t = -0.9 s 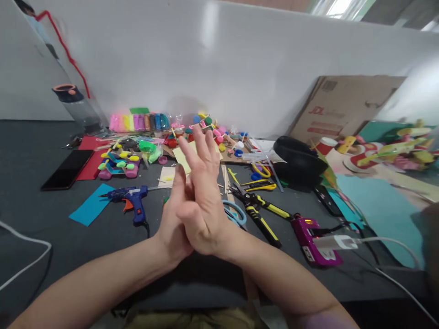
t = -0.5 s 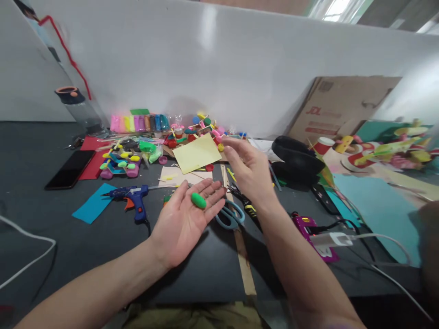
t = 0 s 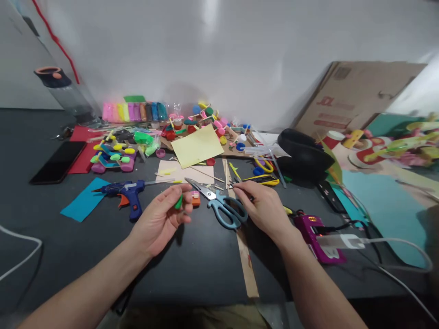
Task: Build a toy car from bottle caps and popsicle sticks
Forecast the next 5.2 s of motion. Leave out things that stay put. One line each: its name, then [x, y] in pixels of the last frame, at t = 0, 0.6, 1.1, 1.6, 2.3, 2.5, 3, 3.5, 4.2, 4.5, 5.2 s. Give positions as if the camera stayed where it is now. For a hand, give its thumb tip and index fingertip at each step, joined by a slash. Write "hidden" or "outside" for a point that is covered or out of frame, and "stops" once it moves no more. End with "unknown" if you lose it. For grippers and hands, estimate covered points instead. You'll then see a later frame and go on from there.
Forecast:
green clay lump: [179, 202] [183, 200] [194, 205] [202, 213] [199, 211] [201, 210] [196, 201] [192, 200] stops
yellow utility knife: [263, 181] [263, 181] [263, 181] [263, 181] [252, 182] [257, 177] [221, 191] [214, 203] stops
left hand: [181, 189]/[190, 187] [189, 190]/[197, 186] [198, 198]/[204, 193] [207, 209]/[213, 205] [207, 211]/[212, 204] [204, 210]/[213, 204] [201, 203]/[207, 193] [198, 205]/[203, 187] [197, 202]/[201, 185] stops
right hand: [236, 189]/[231, 190] [258, 189]/[258, 189] [267, 200]/[265, 204] [260, 184]/[253, 179] [259, 187]/[257, 183] [264, 184]/[266, 182] [235, 210]/[230, 198] [231, 222]/[224, 209] stops

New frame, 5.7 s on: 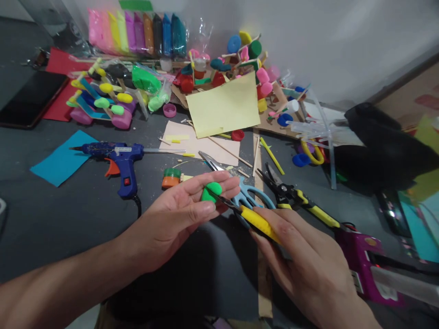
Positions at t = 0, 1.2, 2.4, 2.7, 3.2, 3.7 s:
green clay lump: [211, 192] [208, 193] [234, 186] [229, 213] [219, 201] [224, 208]
yellow utility knife: [255, 220] [269, 215] [280, 218] [272, 232] [290, 193] [286, 196]
left hand: [221, 200]/[231, 174] [220, 194]/[226, 181] [228, 222]/[239, 197] [228, 216]/[230, 198] [225, 203]/[226, 190] [236, 212]/[241, 201]
right hand: [256, 231]/[250, 212] [268, 228]/[262, 215] [280, 234]/[268, 225] [278, 247]/[263, 248] [287, 200]/[282, 189] [279, 204]/[277, 176]

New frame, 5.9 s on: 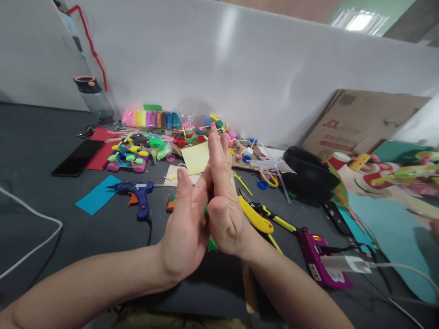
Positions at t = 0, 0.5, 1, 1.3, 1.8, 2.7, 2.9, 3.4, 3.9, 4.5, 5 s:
green clay lump: [207, 209] [205, 209] [205, 214] [206, 207] [207, 209] [199, 202] [198, 204] [197, 196] [193, 199] stops
left hand: [182, 161]/[223, 146] [180, 161]/[225, 155] [186, 163]/[227, 154] [178, 160]/[225, 154] [178, 159]/[228, 154] [166, 151]/[220, 152] [168, 146]/[215, 145] [169, 164]/[180, 163] [168, 180]/[175, 179] [171, 185]/[179, 183] [173, 184]/[179, 183]
right hand: [215, 215]/[209, 131] [248, 193]/[217, 128] [212, 182]/[207, 136] [227, 172]/[214, 134] [227, 171]/[212, 143] [208, 208]/[195, 201] [206, 206]/[201, 206] [197, 194]/[199, 193] [193, 195]/[194, 199] stops

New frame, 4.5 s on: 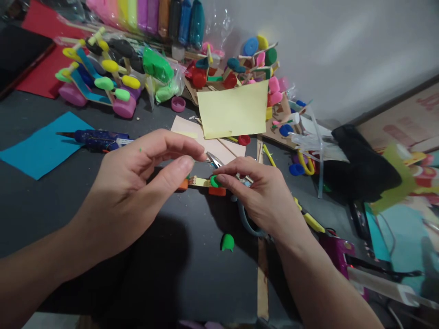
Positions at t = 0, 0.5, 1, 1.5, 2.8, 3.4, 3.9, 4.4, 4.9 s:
left hand: [185, 156]/[203, 156] [190, 155]/[203, 156] [191, 157]/[204, 157] [194, 158]/[205, 159] [200, 186]/[218, 180] [207, 194]/[215, 188] [209, 197]/[222, 186] [202, 192]/[219, 180] [203, 187]/[215, 176]
right hand: [217, 175]/[214, 177] [218, 174]/[212, 178] [225, 170]/[218, 172] [222, 184]/[216, 177] [244, 191]/[235, 183] [229, 194]/[221, 181] [229, 193]/[222, 181] [216, 188]/[214, 172] [220, 184]/[217, 175]

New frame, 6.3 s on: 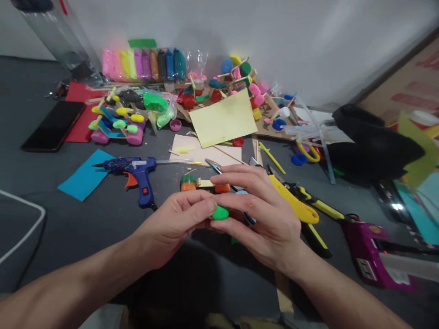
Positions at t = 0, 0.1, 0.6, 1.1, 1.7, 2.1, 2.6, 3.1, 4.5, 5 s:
left hand: [224, 200]/[226, 216] [224, 199]/[225, 217] [221, 202]/[238, 210] [222, 207]/[237, 211] [225, 215]/[239, 214] [226, 217]/[233, 219] [226, 217]/[236, 213] [223, 209]/[232, 209] [223, 208]/[230, 209] [220, 202]/[229, 209]
right hand: [212, 220]/[211, 205] [211, 220]/[211, 207] [214, 217]/[208, 194] [210, 223]/[208, 200] [210, 223]/[207, 202] [211, 226]/[206, 207] [211, 224]/[208, 209] [213, 214]/[199, 197] [207, 227]/[200, 197] [211, 219]/[203, 200]

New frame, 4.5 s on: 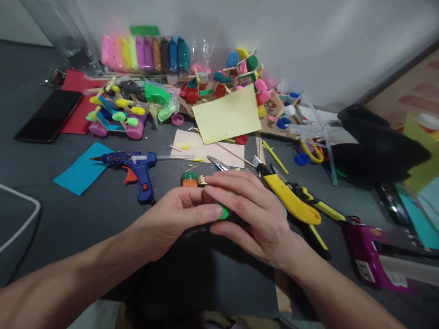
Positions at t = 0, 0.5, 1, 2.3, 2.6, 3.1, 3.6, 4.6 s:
green clay lump: [224, 213] [224, 213] [224, 210] [222, 206] [225, 209] [223, 207] [230, 196] [222, 178]
left hand: [227, 207]/[234, 209] [225, 201]/[233, 208] [226, 207]/[235, 206] [224, 201]/[224, 209] [225, 203]/[230, 209] [223, 198]/[234, 204] [222, 194]/[231, 204] [233, 215]/[238, 231]
right hand: [210, 227]/[203, 195] [214, 219]/[207, 198] [214, 217]/[206, 195] [213, 223]/[204, 178] [216, 218]/[201, 188] [213, 215]/[204, 192] [224, 201]/[220, 186] [220, 183]/[216, 171]

